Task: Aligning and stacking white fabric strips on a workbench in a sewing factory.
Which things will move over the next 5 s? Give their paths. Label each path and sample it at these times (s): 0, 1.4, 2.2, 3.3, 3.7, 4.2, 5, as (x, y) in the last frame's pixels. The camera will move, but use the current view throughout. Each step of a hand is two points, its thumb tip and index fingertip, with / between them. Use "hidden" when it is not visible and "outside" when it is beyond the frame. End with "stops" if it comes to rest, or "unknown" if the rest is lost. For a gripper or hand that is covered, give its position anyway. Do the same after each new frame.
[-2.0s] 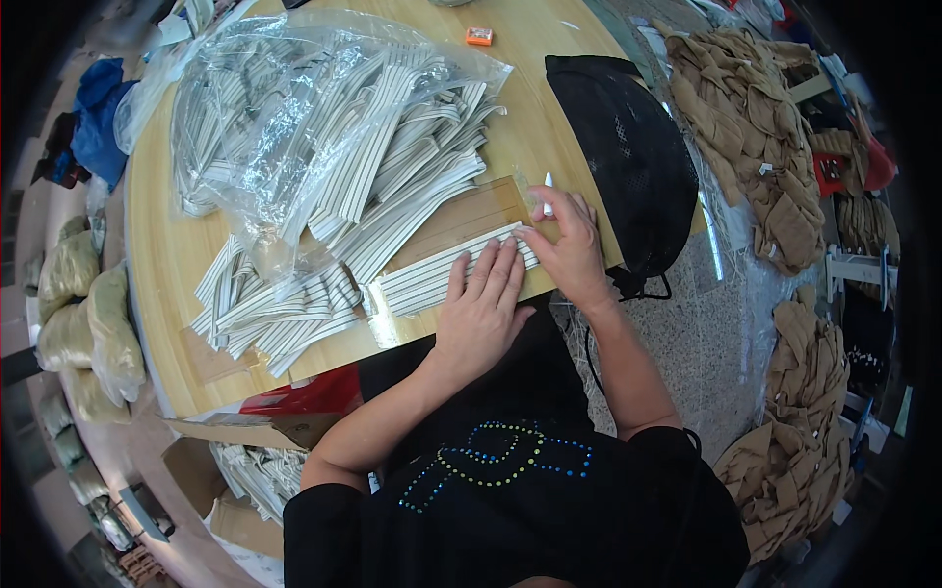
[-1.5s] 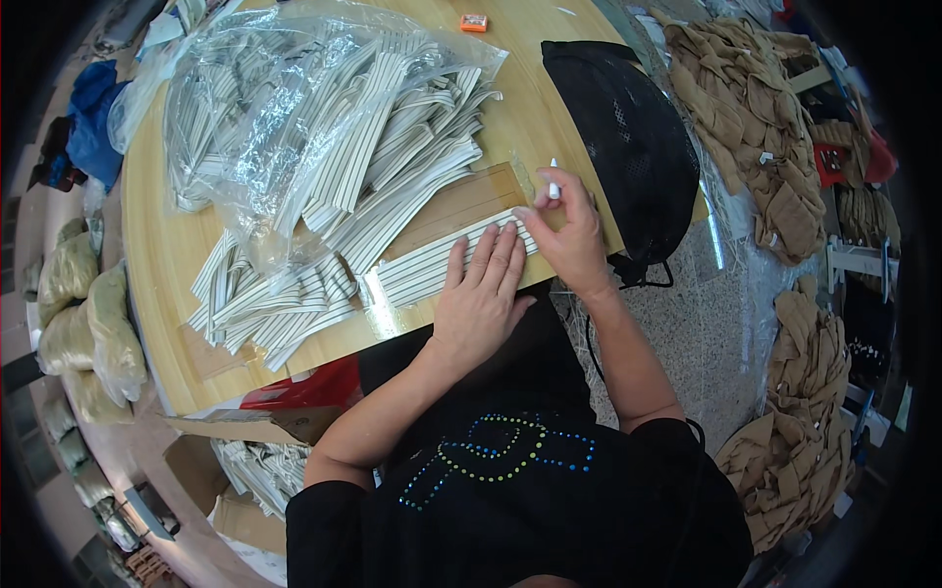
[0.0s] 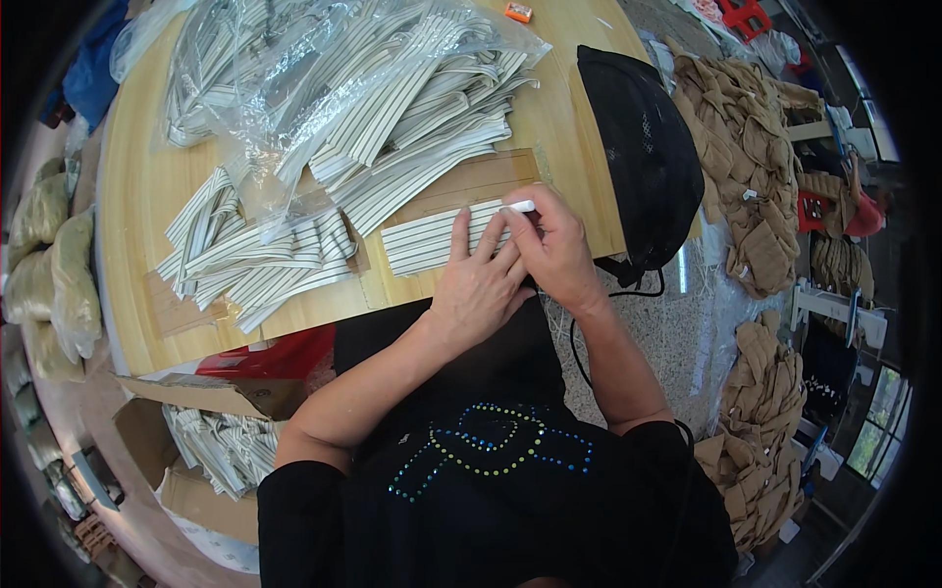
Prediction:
white marking pencil: (518, 207) (475, 128) (535, 166) (558, 184) (555, 185) (558, 188) (548, 205)
white striped fabric strip: (453, 237) (336, 252) (282, 240) stops
white striped fabric strip: hidden hidden (467, 191) (475, 165) stops
left hand: (527, 295)/(532, 242) (369, 273)/(383, 258) (467, 246)/(472, 232) (520, 280)/(523, 230) (518, 284)/(520, 231) (518, 281)/(521, 229) (524, 285)/(525, 232)
right hand: (511, 213)/(513, 204) (493, 169)/(466, 142) (530, 194)/(522, 159) (535, 208)/(547, 173) (534, 211)/(544, 172) (532, 205)/(553, 173) (544, 209)/(544, 198)

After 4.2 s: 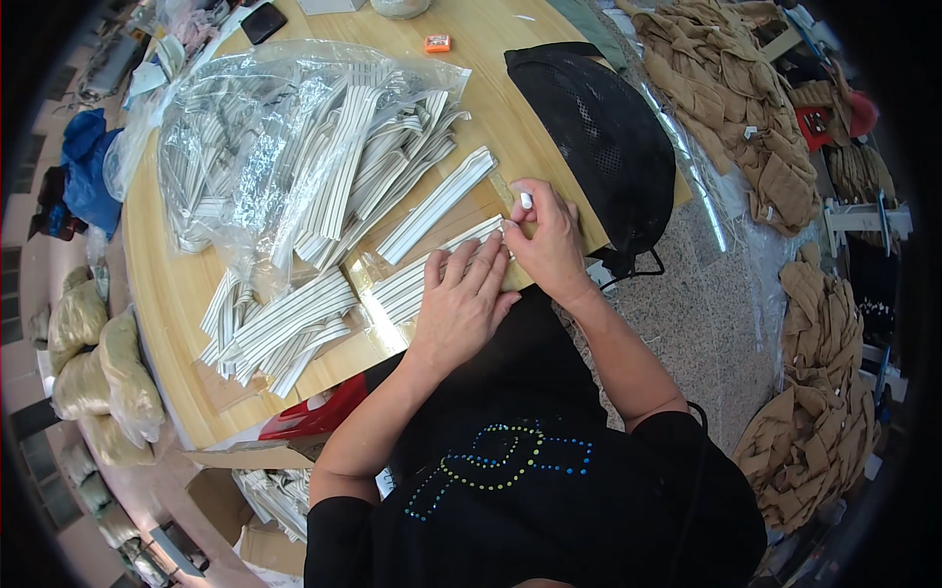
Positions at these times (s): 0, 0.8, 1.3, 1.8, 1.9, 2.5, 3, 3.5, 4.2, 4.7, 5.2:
white marking pencil: (525, 198) (518, 219) (482, 235) (435, 260) (430, 261) (496, 137) (510, 198) (517, 203) (524, 197) (527, 197) (514, 223)
white striped fabric strip: (437, 269) (440, 271) (444, 272) (446, 275) (437, 278) (389, 315) (274, 329) stops
white striped fabric strip: (437, 204) (437, 204) (437, 204) (437, 204) (437, 204) (445, 213) (438, 254) (429, 269) (436, 267) (442, 272) (446, 271)
left hand: (513, 298)/(501, 249) (521, 301)/(507, 251) (525, 301)/(518, 258) (521, 293)/(517, 257) (525, 279)/(520, 238) (465, 294)/(478, 272) (353, 306)/(349, 274) (484, 265)/(492, 237) (505, 289)/(497, 246) (526, 307)/(507, 249) (531, 310)/(516, 250)
right hand: (507, 222)/(515, 187) (514, 224)/(512, 214) (479, 239)/(481, 230) (432, 270)/(431, 258) (429, 269)/(426, 260) (494, 146)/(481, 133) (515, 228)/(502, 210) (507, 231)/(503, 202) (507, 226)/(508, 194) (511, 220)/(512, 192) (513, 230)/(510, 221)

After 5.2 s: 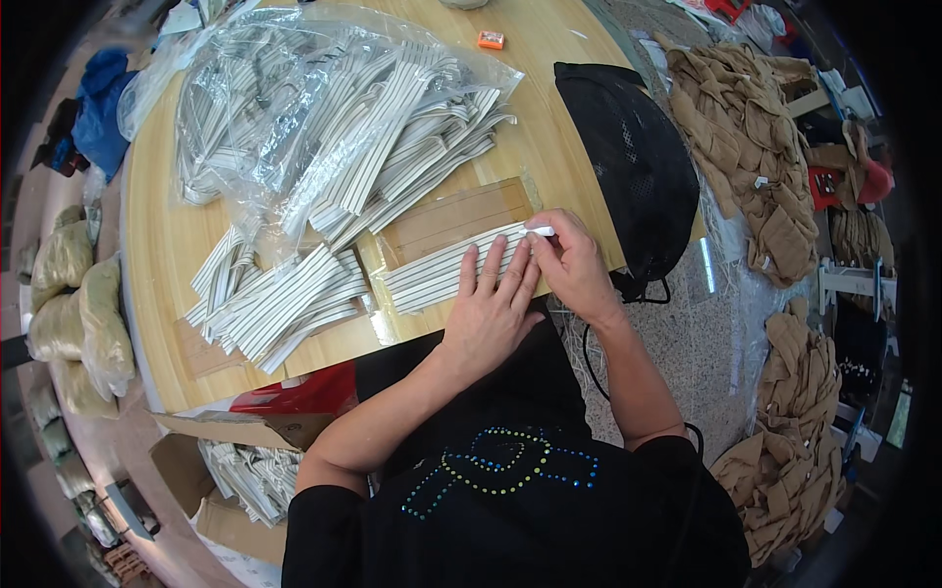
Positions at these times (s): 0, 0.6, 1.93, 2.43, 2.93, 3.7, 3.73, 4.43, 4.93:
white marking pencil: (539, 231) (496, 243) (550, 162) (543, 119) (541, 141) (545, 140) (545, 142) (539, 138) (548, 141)
white striped fabric strip: (459, 268) (462, 269) (298, 287) hidden hidden hidden hidden hidden hidden
bundle of striped fabric strips: (275, 301) (275, 301) (275, 301) (259, 296) (261, 295) (263, 296) (263, 298) (247, 302) (236, 307)
left hand: (536, 320)/(533, 258) (545, 314)/(538, 267) (336, 267)/(344, 253) (366, 289)/(313, 229) (283, 276)/(283, 244) (320, 311)/(310, 258) (319, 309)/(311, 260) (311, 329)/(266, 262) (267, 314)/(260, 272)
right hand: (536, 238)/(535, 228) (490, 249)/(494, 240) (545, 173)/(535, 149) (527, 140)/(520, 114) (530, 159)/(525, 135) (532, 160)/(525, 137) (531, 159)/(524, 137) (530, 159)/(523, 136) (535, 161)/(530, 138)

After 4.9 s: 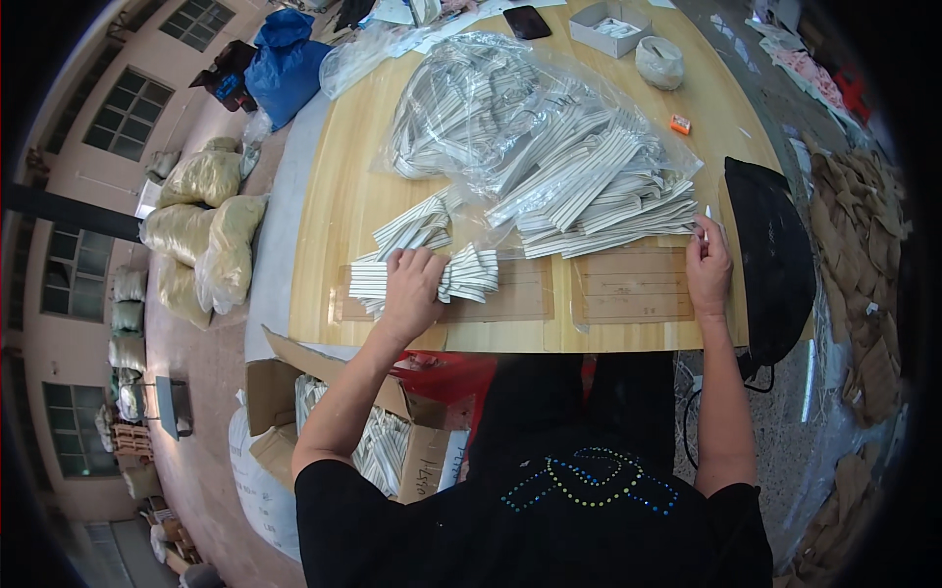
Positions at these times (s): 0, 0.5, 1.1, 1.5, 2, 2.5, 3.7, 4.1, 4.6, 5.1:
white marking pencil: (708, 222) (718, 225) (717, 212) (701, 208) (704, 217) (697, 213) (680, 212) (692, 280) stops
bundle of striped fabric strips: (421, 272) (419, 235) (263, 420) (330, 414) (330, 420) (330, 420) hidden hidden hidden hidden
white striped fabric strip: hidden hidden hidden hidden hidden hidden (620, 223) (618, 294) (621, 311) (615, 300)
left hand: (436, 291)/(446, 254) (435, 236)/(427, 226) (276, 414)/(269, 411) (330, 416)/(319, 410) (350, 418)/(316, 411) (391, 400)/(376, 358) (591, 245)/(605, 193) (663, 338)/(688, 307) (655, 331)/(665, 307) (661, 353)/(671, 310)
right hand: (695, 237)/(695, 216) (709, 225)/(708, 207) (711, 219)/(710, 199) (692, 216)/(689, 201) (692, 226)/(692, 208) (691, 235)/(687, 213) (669, 239)/(670, 222) (678, 291)/(682, 273) (678, 290)/(687, 270) (677, 291)/(688, 267)

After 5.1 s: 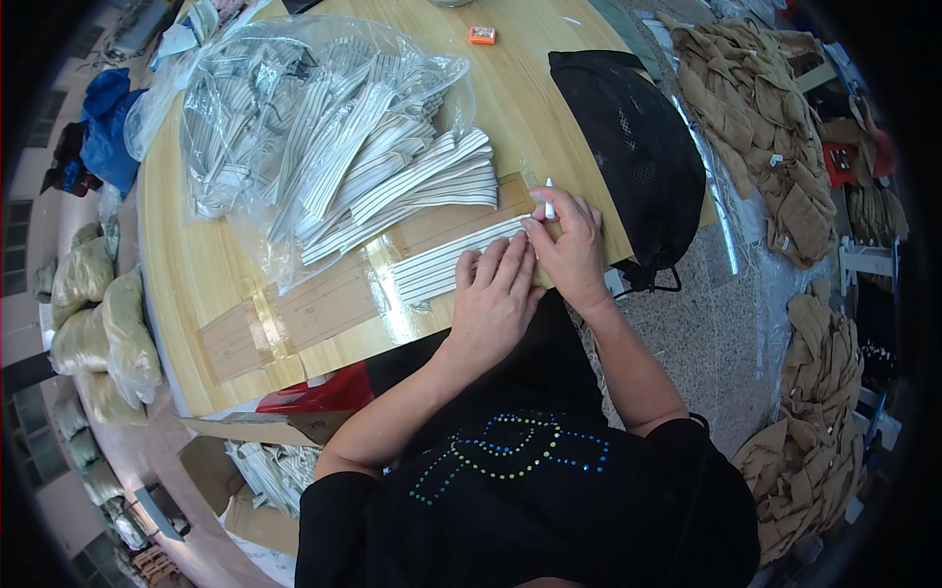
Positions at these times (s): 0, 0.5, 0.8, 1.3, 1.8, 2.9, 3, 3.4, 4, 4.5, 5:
white marking pencil: (549, 200) (556, 198) (573, 205) (547, 224) (546, 224) (458, 256) (456, 247) (506, 132) (549, 190) (547, 201) (557, 199)
white striped fabric strip: (461, 260) (467, 265) (469, 266) (473, 264) (474, 266) (472, 266) (470, 266) (398, 283) (328, 289) stops
white striped fabric strip: hidden hidden hidden hidden hidden hidden hidden (428, 174) (461, 229) (463, 262) (469, 266)
left hand: (537, 296)/(530, 248) (536, 306)/(529, 256) (539, 309)/(535, 254) (546, 307)/(549, 253) (548, 309)/(550, 254) (549, 288)/(558, 242) (544, 292)/(554, 253) (439, 289)/(449, 278) (428, 300)/(438, 274) (531, 284)/(528, 249) (542, 304)/(535, 250)
right hand: (531, 223)/(534, 195) (538, 231)/(541, 192) (552, 215)/(558, 193) (545, 227)/(540, 216) (545, 229)/(540, 219) (456, 264)/(455, 257) (459, 252)/(457, 244) (514, 161)/(500, 134) (532, 211)/(528, 181) (534, 222)/(534, 193) (540, 225)/(545, 192)

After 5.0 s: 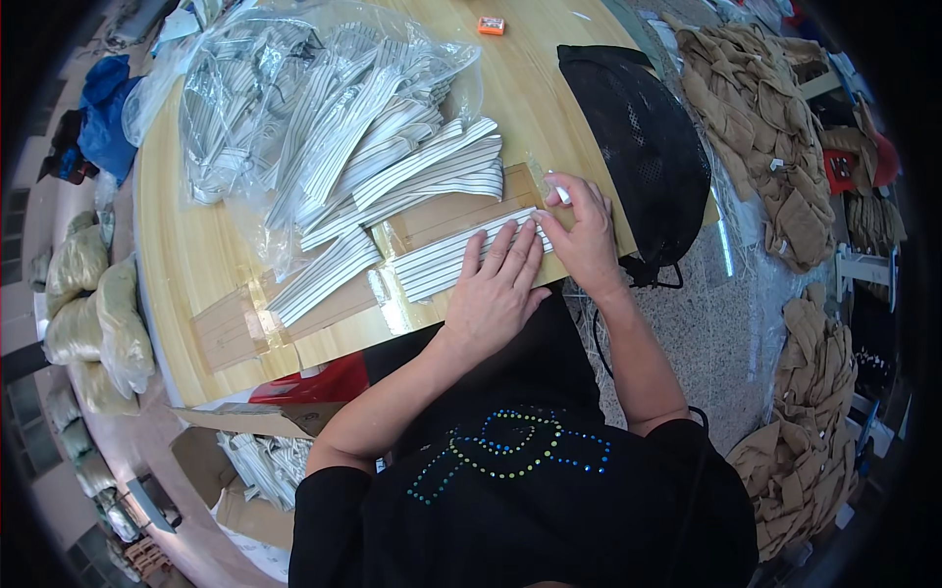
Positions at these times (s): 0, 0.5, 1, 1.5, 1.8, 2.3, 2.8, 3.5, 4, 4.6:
white marking pencil: (559, 190) (550, 212) (550, 213) (499, 229) (477, 233) (525, 156) (542, 124) (557, 197) (562, 201) (543, 218)
white striped fabric strip: (468, 254) (470, 252) (471, 253) (469, 256) (467, 254) (467, 257) (311, 267) (317, 272) stops
white striped fabric strip: hidden hidden hidden hidden hidden (426, 162) (413, 193) (466, 252) stops
left hand: (542, 295)/(536, 240) (546, 295)/(543, 241) (548, 296)/(546, 243) (546, 295)/(543, 253) (541, 286)/(545, 245) (523, 275)/(533, 246) (346, 256)/(351, 237) (537, 294)/(531, 246) (542, 300)/(540, 245) (545, 298)/(544, 245)
right hand: (542, 215)/(548, 182) (547, 218)/(541, 205) (546, 218)/(541, 207) (502, 232)/(498, 222) (478, 240)/(478, 232) (495, 186)/(489, 161) (506, 168)/(502, 130) (538, 218)/(543, 187) (548, 212)/(552, 193) (542, 221)/(541, 213)

